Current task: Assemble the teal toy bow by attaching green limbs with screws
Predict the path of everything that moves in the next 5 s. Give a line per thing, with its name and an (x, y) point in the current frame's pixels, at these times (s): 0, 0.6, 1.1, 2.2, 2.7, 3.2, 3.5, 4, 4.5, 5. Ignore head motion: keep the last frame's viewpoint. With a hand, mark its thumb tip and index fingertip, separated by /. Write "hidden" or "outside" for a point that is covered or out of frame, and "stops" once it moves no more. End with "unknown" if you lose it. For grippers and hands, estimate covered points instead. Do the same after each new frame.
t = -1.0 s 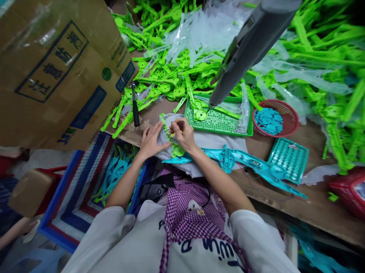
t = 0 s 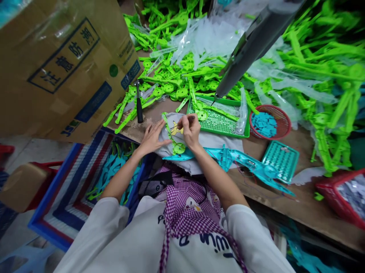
green bow limb cover: hidden hidden hidden hidden (158, 84) (157, 90) (166, 127) (170, 140) stops
left hand: (171, 138)/(166, 122) (165, 122)/(168, 121) (160, 126)/(164, 121) (137, 109)/(139, 101) (160, 95)/(158, 89) (171, 99)/(176, 91) (172, 135)/(182, 133) (166, 130)/(164, 119) (165, 129)/(167, 120) (165, 129)/(167, 120)
right hand: (184, 117)/(183, 120) (177, 132)/(171, 129) (173, 154)/(168, 143) (181, 170)/(173, 163) (189, 175)/(180, 168) (200, 128)/(198, 115) (182, 142)/(183, 135) (180, 151)/(185, 151) (178, 148)/(183, 148) (179, 147)/(183, 147)

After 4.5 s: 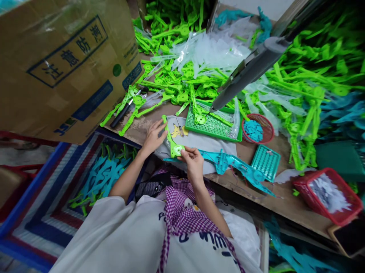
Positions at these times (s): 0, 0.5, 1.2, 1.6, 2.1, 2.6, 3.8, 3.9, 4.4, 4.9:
green bow limb cover: (171, 141) (172, 141) (173, 139) (174, 140) (174, 141) (176, 143) (177, 144) stops
gray electric screwdriver: (250, 72) (250, 72) (250, 72) (250, 72) (250, 72) (264, 66) (224, 87) (231, 80) (174, 83) (166, 85)
left hand: (167, 131)/(168, 123) (167, 131)/(168, 123) (169, 132)/(170, 124) (171, 135)/(171, 126) stops
right hand: (182, 150)/(185, 150) (182, 149)/(185, 149) (179, 156)/(175, 147) (180, 162)/(176, 151) (179, 166)/(177, 152) (242, 93)/(255, 72) (216, 88)/(204, 86) (220, 84)/(206, 85) (165, 86)/(161, 93) (156, 88)/(158, 97)

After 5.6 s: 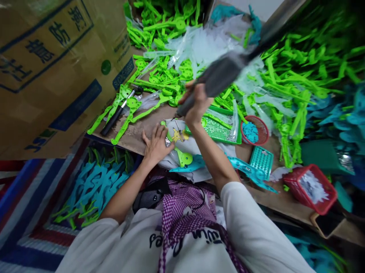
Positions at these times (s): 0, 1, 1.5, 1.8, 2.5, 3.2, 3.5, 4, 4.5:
gray electric screwdriver: (212, 82) (234, 99) (207, 122) (194, 123) (210, 120) (206, 124) stops
left hand: (172, 140)/(170, 128) (173, 139)/(169, 128) (171, 137)/(168, 128) (171, 137)/(168, 127) (171, 142)/(169, 143) (172, 144)/(170, 145) (172, 143)/(170, 145) (173, 146)/(172, 144) (175, 156)/(175, 141)
right hand: (197, 83)/(182, 91) (224, 98)/(212, 97) (188, 133)/(177, 126) (178, 131)/(173, 130) (191, 129)/(179, 123) (189, 132)/(178, 125) (186, 134)/(176, 126) (190, 135)/(179, 126) (184, 132)/(177, 127)

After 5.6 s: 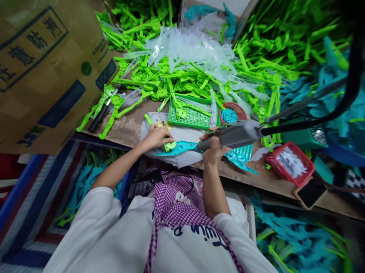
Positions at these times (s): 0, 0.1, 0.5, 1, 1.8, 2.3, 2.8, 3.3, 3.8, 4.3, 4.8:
teal toy bow body: (197, 147) (197, 147) (197, 147) (197, 147) (197, 147) (197, 147) (197, 147) (197, 147) (202, 135) (197, 138) (189, 141)
green bow limb cover: (163, 139) (161, 136) (152, 130) (153, 130) hidden hidden hidden (150, 131) (139, 125) (147, 130) (142, 129)
gray electric screwdriver: (231, 136) (235, 134) (219, 86) (216, 91) (182, 104) (144, 118) (172, 111) (212, 113) (258, 47) stops
left hand: (173, 140)/(172, 141) (170, 137)/(169, 138) (165, 133)/(163, 132) (165, 132)/(163, 132) unknown
right hand: (214, 135)/(210, 132) (215, 132)/(211, 128) (207, 85)/(198, 88) (204, 92)/(196, 94) unknown

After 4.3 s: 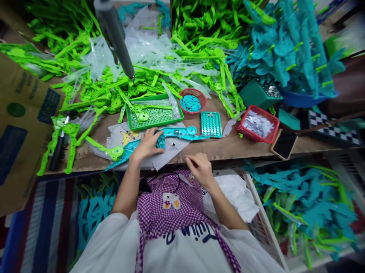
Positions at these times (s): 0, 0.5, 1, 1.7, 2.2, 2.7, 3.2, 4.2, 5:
teal toy bow body: (160, 138) (155, 143) (155, 143) (155, 143) (155, 143) (155, 143) (155, 143) (155, 147) (155, 148)
green bow limb cover: (107, 150) (101, 151) stops
green bow limb half: hidden hidden hidden hidden (229, 99) (198, 133) (192, 135) (200, 146) (195, 136)
left hand: (162, 150)/(164, 131) (156, 155)/(159, 137) (207, 143)/(215, 127) (184, 149)/(184, 149) (173, 163)/(175, 158) (154, 152)/(152, 145) (153, 154)/(151, 148) (168, 137)/(170, 128) (168, 137)/(170, 128)
right hand: (189, 158)/(186, 156) (207, 144)/(206, 140) (212, 140)/(208, 139) (199, 122)/(204, 113) (219, 98)/(223, 101) (211, 124)/(207, 125) (187, 152)/(183, 140) (193, 158)/(187, 150) (188, 149)/(185, 134)

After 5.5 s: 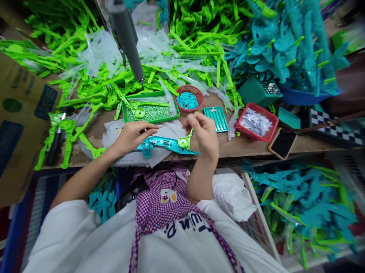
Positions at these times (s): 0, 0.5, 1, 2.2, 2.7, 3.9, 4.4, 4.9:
green bow limb half: (188, 137) (188, 134) (192, 130) (193, 131) (194, 130) (189, 138) stops
left hand: (157, 131)/(159, 128) (134, 154)/(135, 151) (190, 141)/(195, 137) (191, 138)/(193, 140) (194, 139)/(195, 141) (189, 148)/(189, 131) stops
right hand: (187, 114)/(183, 126) (181, 140)/(176, 137) (197, 142)/(196, 139) (195, 138)/(193, 140) (197, 138)/(195, 141) (195, 125)/(195, 128) (194, 126)/(195, 126) (195, 126)/(193, 126)

